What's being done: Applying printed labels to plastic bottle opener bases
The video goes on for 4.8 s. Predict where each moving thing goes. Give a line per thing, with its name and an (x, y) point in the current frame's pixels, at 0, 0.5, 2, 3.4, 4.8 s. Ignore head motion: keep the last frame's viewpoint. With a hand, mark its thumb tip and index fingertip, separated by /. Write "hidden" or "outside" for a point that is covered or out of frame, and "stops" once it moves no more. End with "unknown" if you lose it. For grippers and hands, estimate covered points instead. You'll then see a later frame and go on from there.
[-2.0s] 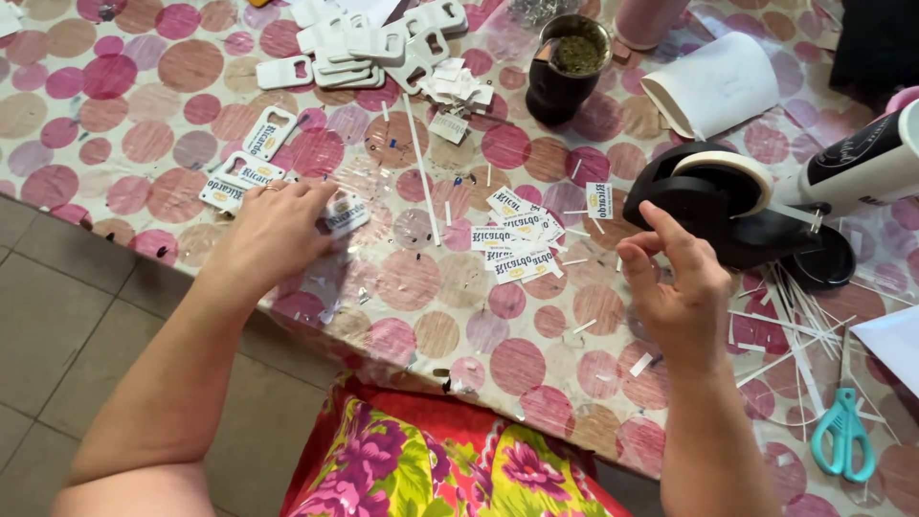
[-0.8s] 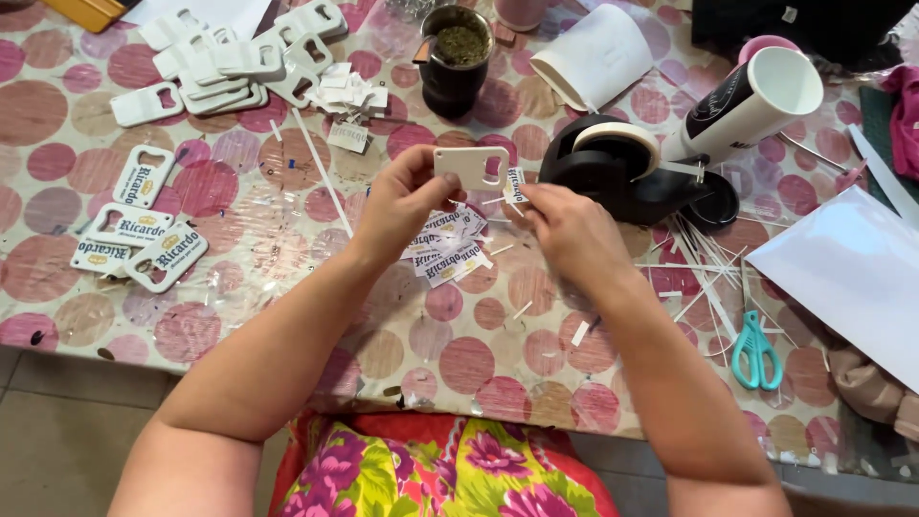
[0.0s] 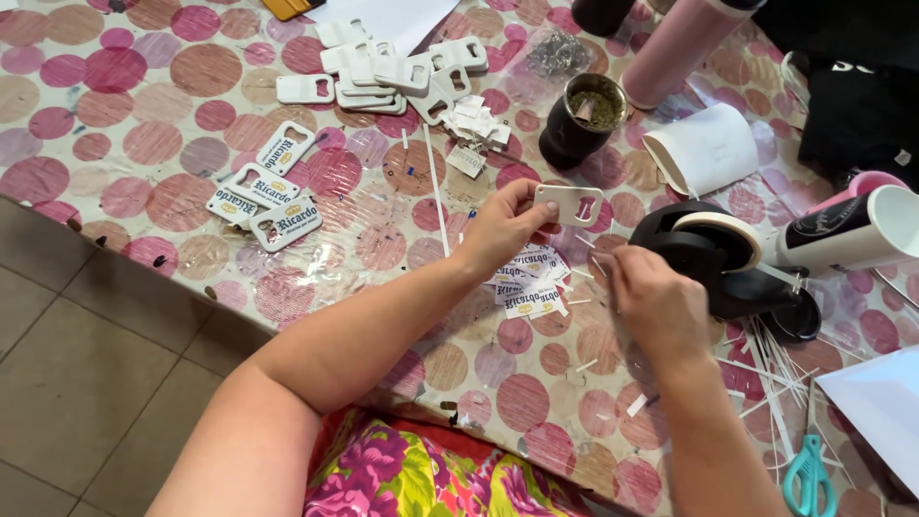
white plastic bottle opener: (569, 205) (592, 248) (609, 291) stops
printed paper label: (597, 266) (643, 277) (660, 250) (652, 268) (610, 284)
left hand: (554, 206)/(554, 198) (576, 248)/(587, 224) (590, 300)/(610, 264) (595, 300)/(618, 262) (594, 286)/(612, 262)
right hand: (611, 265)/(613, 255) (663, 288)/(668, 276) (657, 283)/(655, 269) (666, 280)/(673, 274) (637, 289)/(661, 262)

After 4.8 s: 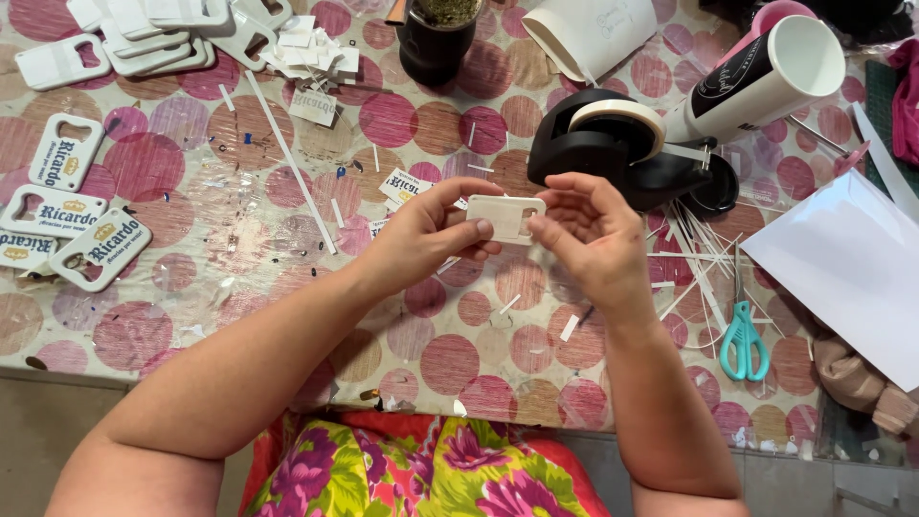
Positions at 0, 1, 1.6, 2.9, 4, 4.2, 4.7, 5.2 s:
left hand: (485, 225)/(500, 191) (488, 243)/(505, 183) (485, 228)/(504, 186) (486, 220)/(501, 200) (487, 219)/(501, 200) (486, 220)/(501, 200) (469, 195)/(500, 203) (484, 224)/(503, 203)
right hand: (529, 218)/(549, 179) (514, 224)/(540, 188) (513, 226)/(538, 189) (513, 224)/(536, 191) (529, 210)/(536, 190) (530, 209)/(535, 189) (510, 223)/(527, 193) (509, 223)/(526, 194)

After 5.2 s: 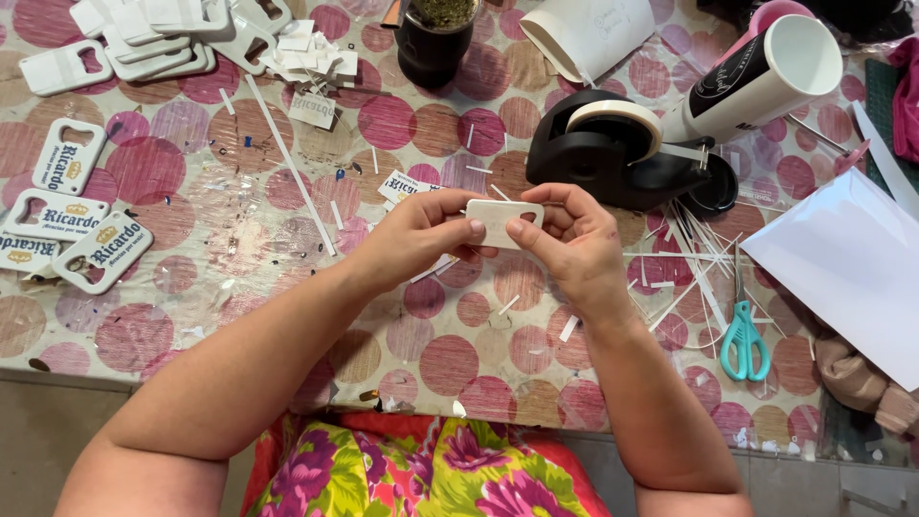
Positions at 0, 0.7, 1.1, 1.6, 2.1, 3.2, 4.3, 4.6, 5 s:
white plastic bottle opener: (504, 224) (517, 220) (592, 191) (625, 196) (660, 202) (555, 190) (538, 199) (532, 201) (530, 211)
printed paper label: (494, 224) (510, 219) hidden hidden hidden (546, 194) (527, 201) (520, 202) (524, 209)
strip of adhesive tape: hidden hidden hidden (705, 160) hidden (554, 199) (544, 206) (538, 197) hidden
left hand: (482, 226)/(501, 204) (505, 228)/(511, 217) (594, 187)/(597, 178) (634, 195)/(623, 190) (661, 201)/(657, 192) (548, 211)/(555, 203) (529, 209)/(517, 229) (529, 206)/(521, 218) (529, 214)/(527, 217)
right hand: (506, 225)/(524, 195) (536, 223)/(549, 185) (681, 139)/(680, 142) (744, 161)/(741, 163) (755, 174)/(754, 165) (554, 203)/(553, 202) (543, 233)/(543, 228) (539, 223)/(536, 208) (534, 234)/(540, 190)

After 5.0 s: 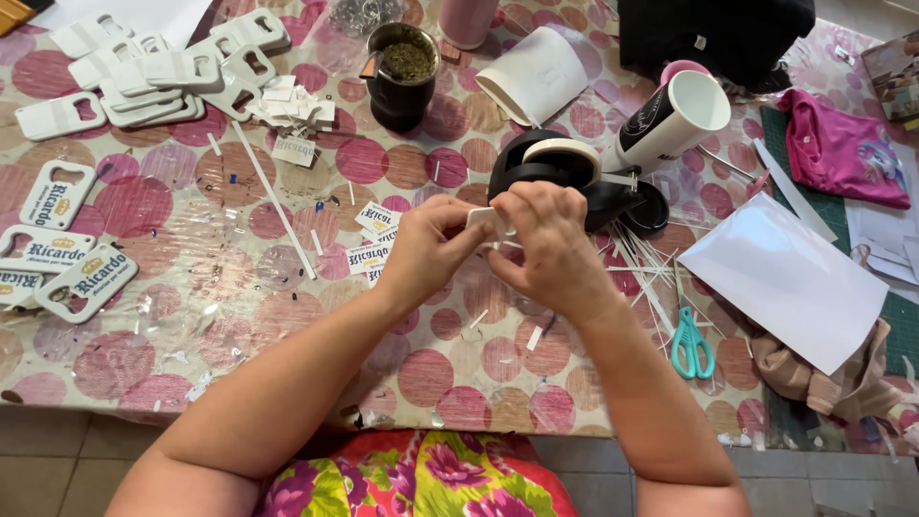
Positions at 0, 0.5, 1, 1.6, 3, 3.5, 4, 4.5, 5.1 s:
white plastic bottle opener: (488, 224) (494, 228) (329, 156) hidden hidden hidden hidden hidden hidden
white plastic bottle opener: (56, 195) (56, 195) (56, 195) (56, 195) (418, 182) (409, 184) (448, 226) (454, 235) (454, 234)
printed paper label: (482, 223) (406, 191) (322, 156) hidden hidden hidden hidden hidden hidden
printed paper label: hidden hidden hidden hidden hidden (450, 225) (483, 227) (452, 236) (447, 235)
left hand: (487, 227)/(486, 230) (492, 238)/(497, 225) (314, 171)/(318, 154) (102, 50)/(100, 61) (409, 193)/(416, 151) (397, 205)/(406, 159) (439, 256)/(451, 201) (451, 254)/(463, 211) (442, 244)/(456, 211)
right hand: (493, 243)/(495, 204) (505, 232)/(507, 220) (508, 254)/(519, 213) (512, 248)/(516, 217) (425, 246)/(402, 230) (475, 239)/(468, 225) (504, 224)/(505, 214) (468, 236)/(475, 222) (482, 224)/(491, 207)

